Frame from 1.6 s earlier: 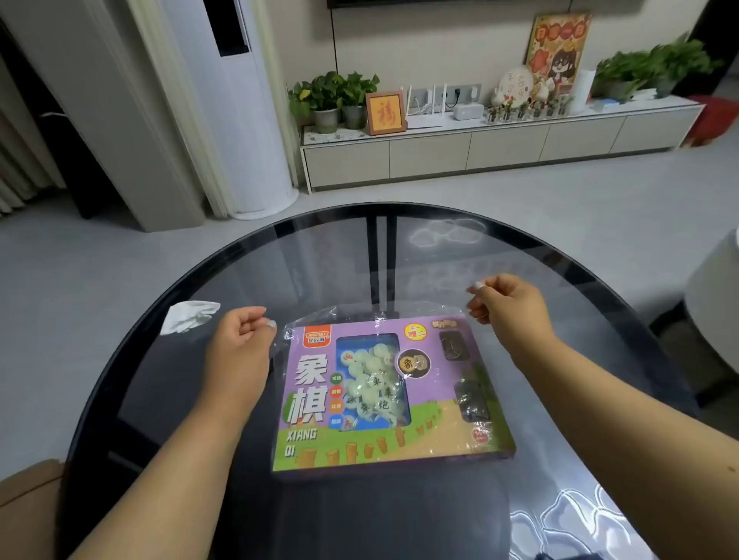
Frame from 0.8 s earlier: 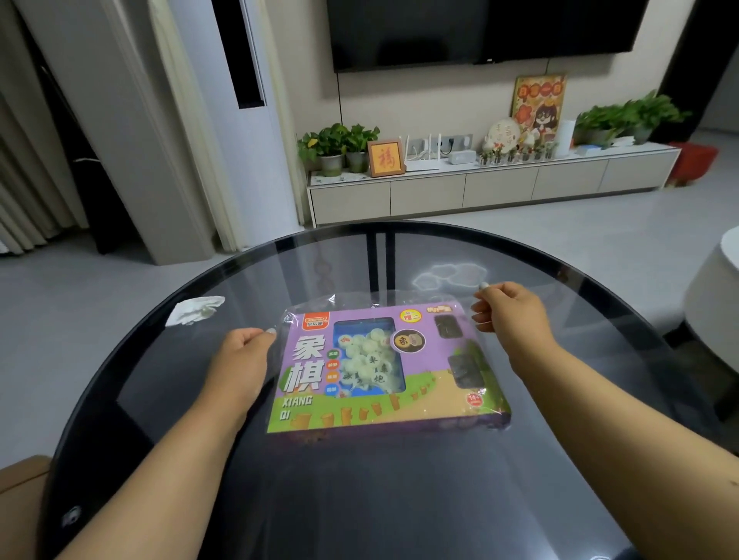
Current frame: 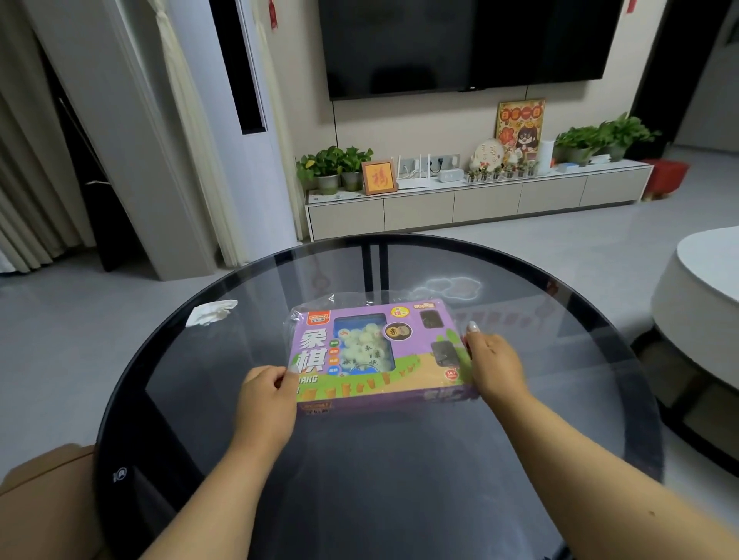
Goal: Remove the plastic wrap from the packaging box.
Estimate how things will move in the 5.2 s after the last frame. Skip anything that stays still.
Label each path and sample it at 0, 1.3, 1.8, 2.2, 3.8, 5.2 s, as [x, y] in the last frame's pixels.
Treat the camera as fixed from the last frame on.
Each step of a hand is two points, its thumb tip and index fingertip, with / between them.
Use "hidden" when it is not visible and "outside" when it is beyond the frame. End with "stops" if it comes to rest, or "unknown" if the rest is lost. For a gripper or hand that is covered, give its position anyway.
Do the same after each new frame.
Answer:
purple xiangqi packaging box: [379, 356] [379, 346] [377, 344] [387, 336] [378, 360] [380, 339]
clear plastic wrap: [369, 326] [365, 324] [361, 318] [292, 326] [174, 310] [211, 283]
blue case of chess pieces: [363, 345] [358, 338] [356, 334] [367, 324] [368, 348] hidden
left hand: [287, 368]/[296, 379] [288, 371]/[298, 377] [289, 371]/[299, 369] [257, 364]/[257, 366] [155, 307]/[165, 289] [161, 301]/[161, 276]
right hand: [472, 321]/[469, 365] [462, 319]/[448, 321] [449, 327]/[454, 320] [462, 323]/[453, 324] [421, 322]/[422, 318] [255, 292]/[256, 267]

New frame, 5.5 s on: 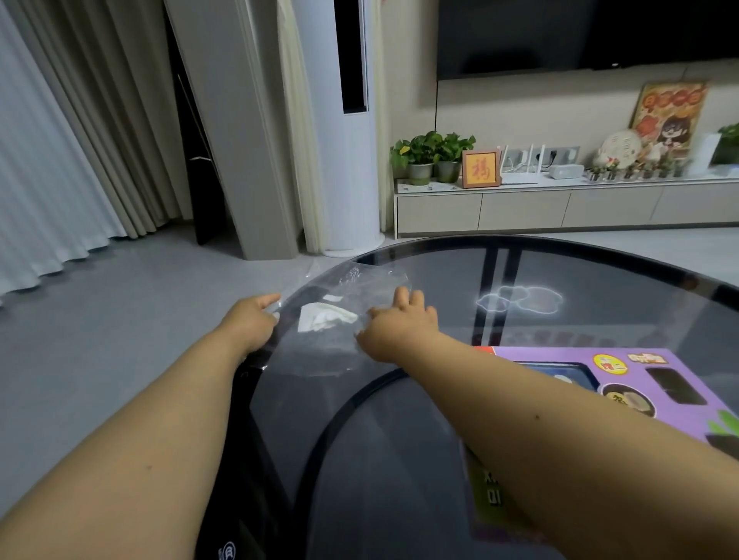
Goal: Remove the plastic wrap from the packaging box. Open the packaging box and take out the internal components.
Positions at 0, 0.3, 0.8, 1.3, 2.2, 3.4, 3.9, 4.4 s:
purple xiangqi packaging box: [606, 404] [606, 404] [606, 404] [606, 404] [612, 444] [617, 409] [604, 402] [620, 408]
clear plastic wrap: [329, 314] [339, 311] [341, 306] [346, 317] stops
blue case of chess pieces: [554, 374] [554, 374] [554, 374] [554, 374] [556, 410] [556, 371] [547, 368] [558, 369]
left hand: [274, 313]/[279, 292] [330, 316]/[322, 287] [344, 311]/[325, 289] [408, 321]/[376, 292] [480, 440]/[469, 447] [461, 408]/[449, 378] [453, 403]/[445, 373] [454, 406]/[439, 376]
right hand: [369, 330]/[375, 309] [347, 339]/[366, 311] [372, 317]/[384, 292] [476, 313]/[482, 288] [737, 458]/outside outside outside outside

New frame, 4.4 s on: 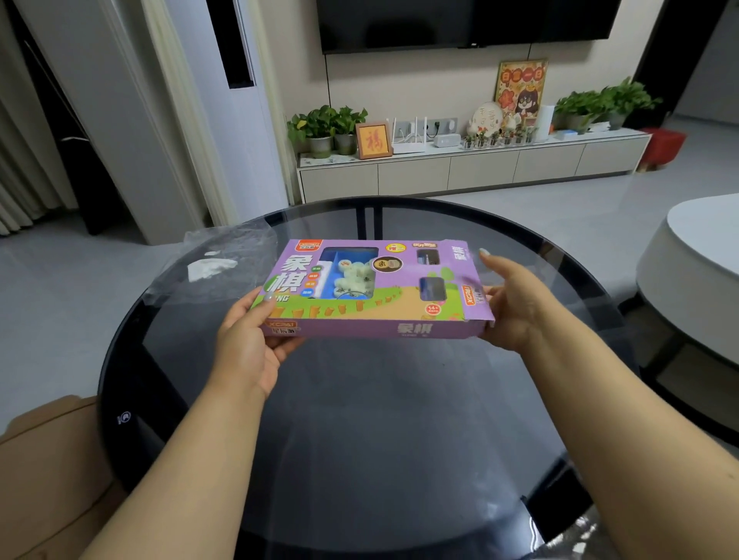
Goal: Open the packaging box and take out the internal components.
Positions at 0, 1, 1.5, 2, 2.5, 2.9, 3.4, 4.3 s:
purple xiangqi packaging box: [372, 286] [361, 272] [410, 294] [423, 259] [414, 261] [379, 271] [395, 257] [392, 242]
clear plastic insert tray: hidden [474, 287] [441, 377] [427, 344] [424, 365] [404, 357] [406, 358] [403, 352]
blue case of chess pieces: [349, 274] [341, 256] [391, 267] [424, 238] [414, 330] [392, 329] [400, 325] [395, 320]
metal wire puzzle, angular: hidden [482, 260] [481, 356] [464, 334] [453, 363] [430, 350] [434, 373] [426, 375]
metal wire puzzle, looped: hidden hidden [411, 369] [392, 332] [379, 360] [360, 355] [363, 370] [356, 370]
left hand: [273, 300]/[267, 285] [373, 301]/[371, 295] [346, 297]/[368, 289] [401, 338]/[393, 304] [366, 351]/[386, 341] [353, 332]/[365, 323] [357, 352]/[374, 345] [349, 328]/[368, 322]
right hand: [473, 256]/[456, 285] [453, 286]/[443, 288] [481, 283]/[461, 310] [473, 278]/[467, 286] [460, 279]/[455, 284] [430, 295]/[427, 301] [434, 278]/[460, 259] [414, 261]/[409, 266]

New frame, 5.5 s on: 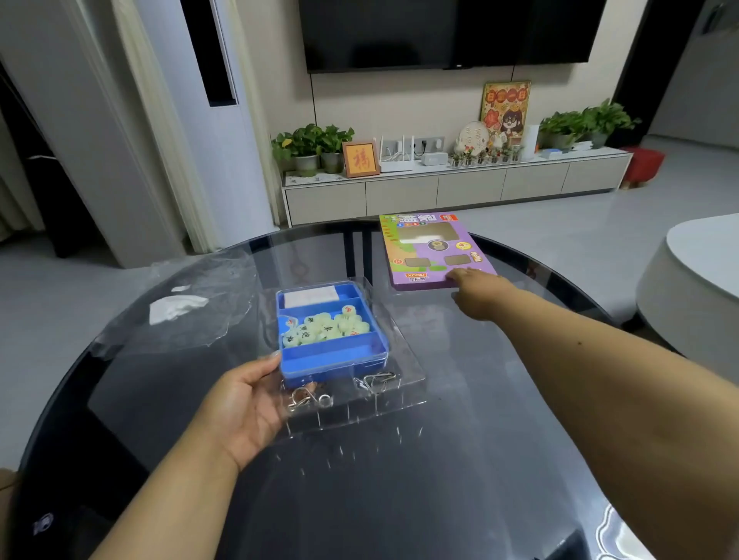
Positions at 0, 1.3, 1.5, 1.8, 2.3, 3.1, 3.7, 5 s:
metal wire puzzle, angular: [375, 382] [387, 345] [388, 340] [474, 310] [508, 289] stops
metal wire puzzle, looped: [309, 398] [317, 404] [319, 401] [320, 400] [321, 400] [304, 405] [467, 302] [492, 295]
right hand: [460, 289]/[449, 273] [361, 391]/[372, 385] [383, 335]/[389, 344] [481, 313]/[480, 313] [486, 302]/[504, 290] [296, 417]/[307, 408] [462, 305]/[463, 308] [398, 295]/[418, 318]

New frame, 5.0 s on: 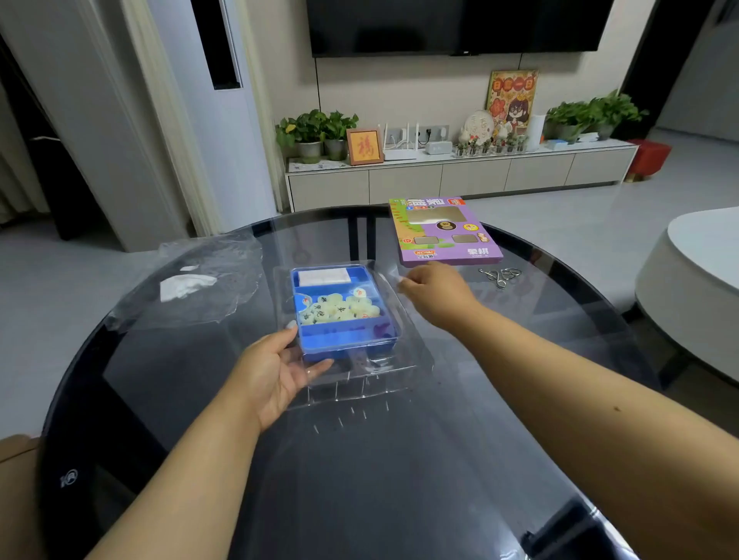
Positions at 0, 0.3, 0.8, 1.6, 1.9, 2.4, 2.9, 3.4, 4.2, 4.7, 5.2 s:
blue case of chess pieces: [342, 309] [345, 311] [350, 311] [351, 286] [316, 291] [285, 290] [286, 291] [287, 292] [286, 291] [279, 292] [290, 296]
white printed paper slip: hidden hidden hidden hidden hidden [351, 304] [345, 309] [345, 310] [344, 311] [338, 312] [418, 235]
left hand: [299, 326]/[319, 324] [301, 326]/[322, 326] [304, 330]/[323, 329] [271, 295]/[287, 324] [278, 301]/[291, 297] [248, 301]/[262, 298] [248, 302]/[262, 299] [250, 303]/[263, 300] [250, 302]/[262, 301] [243, 303]/[256, 301] [254, 306]/[266, 305]
right hand: [403, 275]/[422, 297] [366, 287]/[390, 301] [367, 289]/[390, 302] [381, 258]/[396, 273] [388, 244]/[373, 271] [352, 320]/[362, 289] [359, 302]/[364, 307] [354, 316]/[361, 302] [352, 312]/[350, 287] [350, 311]/[362, 299] [442, 231]/[439, 230]

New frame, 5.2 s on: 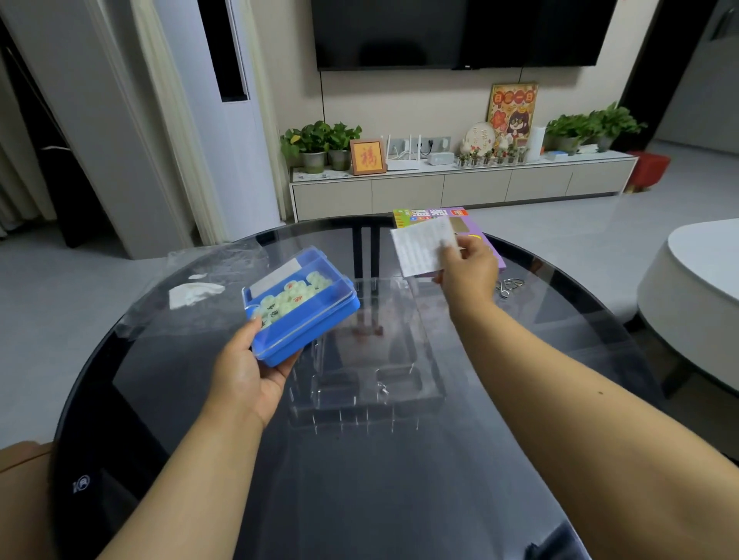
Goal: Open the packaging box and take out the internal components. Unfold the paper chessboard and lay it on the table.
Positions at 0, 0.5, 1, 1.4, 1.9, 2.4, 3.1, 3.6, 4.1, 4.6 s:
clear plastic insert tray: [365, 352] [365, 352] [365, 352] [365, 352] [371, 354] [347, 308] [350, 263] [359, 246] stops
blue case of chess pieces: [299, 305] [311, 303] [304, 309] [300, 307] [288, 307] [278, 306] [284, 309] [290, 312] [303, 312] [359, 324]
white printed paper slip: [424, 246] [459, 304] [457, 290] stops
left hand: [265, 315]/[276, 313] [277, 313]/[288, 313] [270, 317]/[280, 317] [264, 315]/[276, 314] [253, 316]/[262, 315] [243, 315]/[254, 314] [251, 318]/[261, 316] [257, 319]/[267, 316] [272, 319]/[281, 315] [303, 322]/[320, 325]
right hand: [447, 242]/[444, 241] [473, 304]/[482, 302] [459, 305]/[460, 317] [448, 298]/[457, 300] [383, 389]/[368, 334] [372, 342]/[371, 322] [357, 317]/[354, 287] [361, 287]/[358, 262] [351, 271]/[351, 290] [409, 314]/[399, 308]

